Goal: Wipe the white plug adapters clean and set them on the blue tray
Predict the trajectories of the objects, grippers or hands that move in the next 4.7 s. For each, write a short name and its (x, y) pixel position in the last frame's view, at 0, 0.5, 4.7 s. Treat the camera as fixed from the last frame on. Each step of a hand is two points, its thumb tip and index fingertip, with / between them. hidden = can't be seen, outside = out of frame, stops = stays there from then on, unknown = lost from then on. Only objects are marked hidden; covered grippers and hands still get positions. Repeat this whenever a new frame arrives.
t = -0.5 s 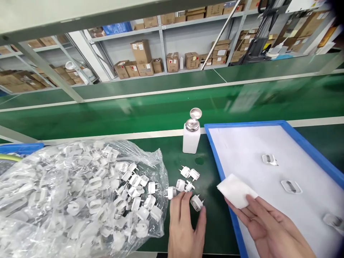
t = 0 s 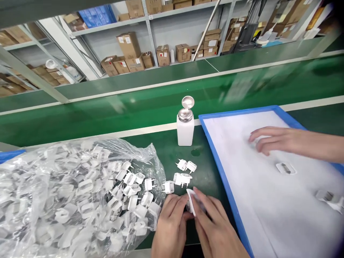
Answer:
white wiping cloth: (191, 201) (192, 204) (230, 217)
white plug adapter: (188, 206) (188, 207) (282, 147)
white plug adapter: (185, 179) (185, 179) (194, 198)
left hand: (181, 207)/(193, 197) (179, 209)/(195, 203) (202, 204)/(197, 194)
right hand: (203, 219)/(190, 197) (196, 223)/(185, 200) (241, 238)/(231, 209)

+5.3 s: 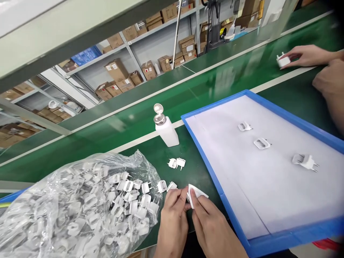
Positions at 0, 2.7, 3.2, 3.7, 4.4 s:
white wiping cloth: (196, 195) (194, 190) (194, 192) (200, 197) (214, 206)
white plug adapter: (188, 197) hidden hidden (191, 197) (202, 213)
left hand: (180, 201)/(194, 186) (184, 203)/(195, 191) (184, 201)/(194, 191) (182, 206)/(192, 188) (188, 214)/(205, 207)
right hand: (198, 213)/(188, 188) (199, 215)/(188, 197) (199, 215)/(186, 198) unknown

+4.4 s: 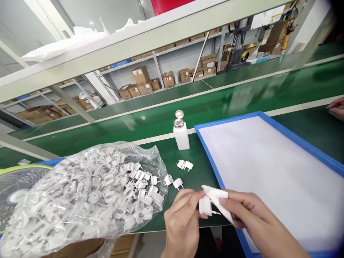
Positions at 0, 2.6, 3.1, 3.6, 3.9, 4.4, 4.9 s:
white wiping cloth: (218, 200) hidden hidden (201, 198) (195, 196) (195, 212) (197, 207)
white plug adapter: (205, 206) (259, 166) (280, 159) stops
white plug adapter: (178, 183) (178, 183) (178, 183) (186, 203) (187, 206) (192, 203) (191, 200)
left hand: (194, 202)/(211, 197) (251, 172)/(260, 158) (201, 176)/(205, 162) (183, 210)/(187, 187) (179, 204)/(193, 196) (186, 198)/(194, 192) (186, 197)/(193, 191)

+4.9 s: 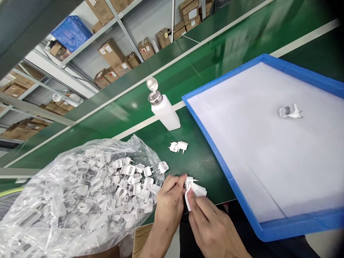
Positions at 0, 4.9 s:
white plug adapter: (190, 183) (269, 89)
left hand: (182, 184)/(189, 175) (174, 150)/(180, 143)

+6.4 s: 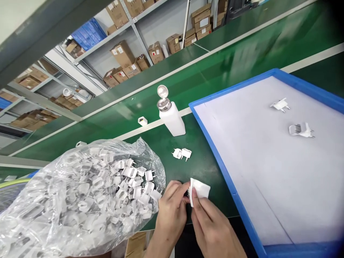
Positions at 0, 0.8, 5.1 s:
white wiping cloth: (199, 191) (201, 199) (212, 195)
white plug adapter: (189, 192) (191, 194) (297, 103)
white plug adapter: (177, 153) (177, 153) (196, 187)
left hand: (181, 192)/(195, 184) (183, 191)/(196, 183) (188, 193)/(185, 181)
right hand: (198, 211)/(193, 188) (198, 214)/(190, 193) (218, 210)/(210, 193)

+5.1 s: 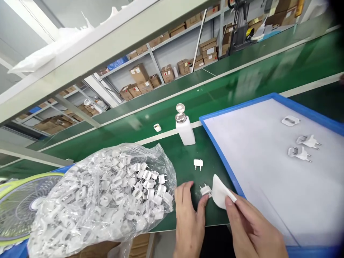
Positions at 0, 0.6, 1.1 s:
white wiping cloth: (221, 193) (217, 189) (208, 184)
white plug adapter: (206, 191) (202, 198) (199, 192)
left hand: (199, 194)/(196, 184) (202, 204)/(204, 187) (200, 202)/(197, 182)
right hand: (227, 203)/(220, 193) (223, 202)/(216, 187) (215, 199)/(208, 182)

